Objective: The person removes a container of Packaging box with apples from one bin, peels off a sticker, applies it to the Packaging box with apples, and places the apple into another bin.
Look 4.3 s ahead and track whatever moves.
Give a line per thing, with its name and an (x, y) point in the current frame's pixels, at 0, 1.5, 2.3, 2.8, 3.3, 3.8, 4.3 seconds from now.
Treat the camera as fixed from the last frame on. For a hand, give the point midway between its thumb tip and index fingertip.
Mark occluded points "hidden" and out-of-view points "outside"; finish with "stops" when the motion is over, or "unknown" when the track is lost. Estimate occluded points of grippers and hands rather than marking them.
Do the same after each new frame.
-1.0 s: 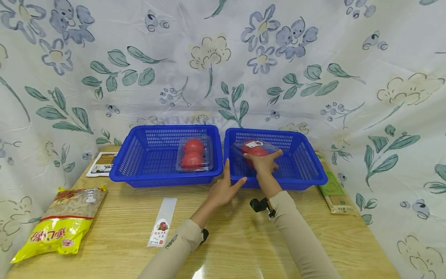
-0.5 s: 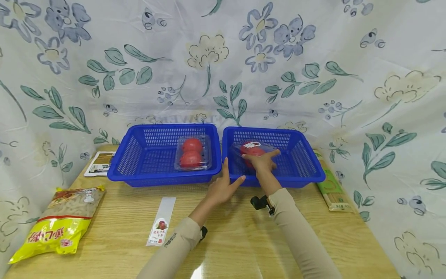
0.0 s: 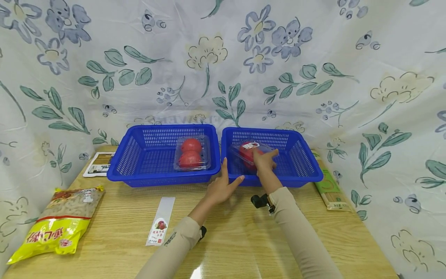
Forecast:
clear plastic box of red apples: (192, 153) (192, 153) (192, 153) (192, 153) (189, 153) (187, 154) (176, 155)
left hand: (229, 166) (229, 167) (196, 162) (127, 155) (118, 164) stops
right hand: (263, 149) (260, 155) (218, 145) (193, 152) (188, 157) (188, 161) (182, 158)

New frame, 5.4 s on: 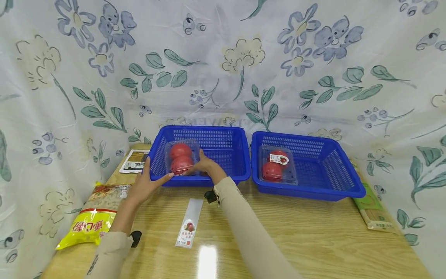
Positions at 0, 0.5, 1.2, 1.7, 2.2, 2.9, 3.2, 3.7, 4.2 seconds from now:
clear plastic box of red apples: (182, 158) (178, 156) (180, 154) (186, 151) (209, 146) (228, 208) (236, 227) (236, 231) (236, 218)
right hand: (189, 160) (183, 156) (183, 152) (193, 150) (221, 145) (246, 198) (254, 211) (253, 216) (258, 198)

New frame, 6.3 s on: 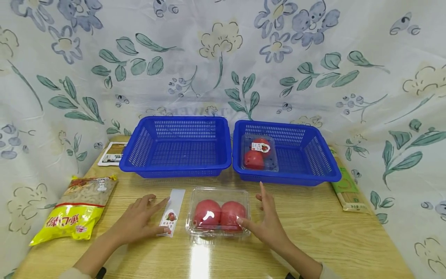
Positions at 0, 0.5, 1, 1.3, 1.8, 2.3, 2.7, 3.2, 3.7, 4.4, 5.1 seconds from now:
white sticker with apple picture: (169, 222) (168, 221) (174, 221) (175, 221) (176, 212) (183, 201) (210, 212) (217, 213) (218, 212) (212, 209) (224, 190)
white sticker backing strip: (172, 212) (171, 211) (177, 211) (179, 212) (180, 202) (184, 195) (211, 204) (218, 202) (217, 204) (211, 197) (195, 194)
left hand: (164, 214) (165, 218) (169, 216) (171, 219) (167, 217) (175, 210) (202, 221) (206, 229) (209, 230) (209, 231) (181, 216)
right hand: (246, 200) (243, 201) (242, 203) (242, 205) (242, 205) (217, 206) (196, 225) (202, 222) (202, 220) (200, 223) (220, 202)

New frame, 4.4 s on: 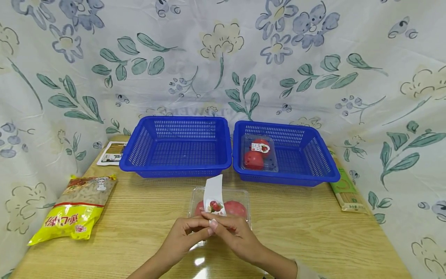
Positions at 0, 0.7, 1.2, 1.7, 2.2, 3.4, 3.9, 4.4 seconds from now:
white sticker with apple picture: (215, 208) (226, 190) (227, 194) (226, 198) (224, 201) (223, 202) (218, 205) (218, 204)
white sticker backing strip: (213, 196) (196, 193) (172, 209) (173, 207) (177, 209) (176, 201) stops
left hand: (211, 230) (181, 215) (165, 226) (158, 231) (169, 206) (215, 191) (213, 196) (215, 197)
right hand: (201, 222) (221, 201) (220, 203) (220, 206) (216, 208) (222, 209) (216, 214) (218, 211)

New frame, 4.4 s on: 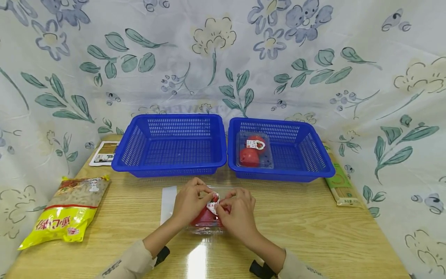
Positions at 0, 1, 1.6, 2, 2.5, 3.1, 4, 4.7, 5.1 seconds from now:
clear plastic box of red apples: (215, 211) (215, 211) (215, 211) (215, 211) (214, 210) (215, 211) (213, 222) (216, 225) (216, 232)
white sticker with apple picture: (213, 203) (214, 207) (214, 206) (213, 207) (213, 207) (213, 206) (210, 215) (212, 218) (214, 227)
left hand: (210, 196) (208, 200) (208, 203) (208, 206) (190, 197) (189, 214) (190, 213) (192, 212) (195, 215)
right hand: (213, 210) (210, 205) (211, 206) (213, 208) (229, 196) (231, 197) (228, 219) (233, 222) (230, 231)

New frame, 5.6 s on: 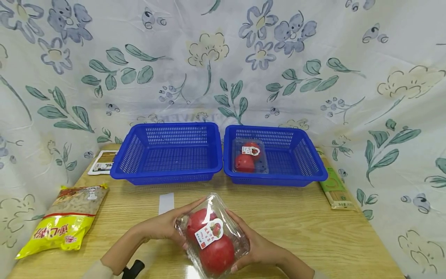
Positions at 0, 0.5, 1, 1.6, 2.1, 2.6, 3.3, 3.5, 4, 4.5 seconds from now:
clear plastic box of red apples: (213, 237) (232, 215) (261, 173) (276, 148) (283, 141) (285, 144) (287, 151) (288, 151) (288, 154) (285, 155)
white sticker with apple picture: (210, 233) (233, 206) (262, 164) (277, 138) (284, 133) (285, 136) (284, 143) (284, 144) (283, 147) (281, 148)
left hand: (192, 221) (193, 182) (214, 171) (230, 164) stops
right hand: (225, 238) (246, 215) (272, 178) (285, 150) (292, 145) (292, 146) (291, 151) (292, 151) (291, 153) (289, 153)

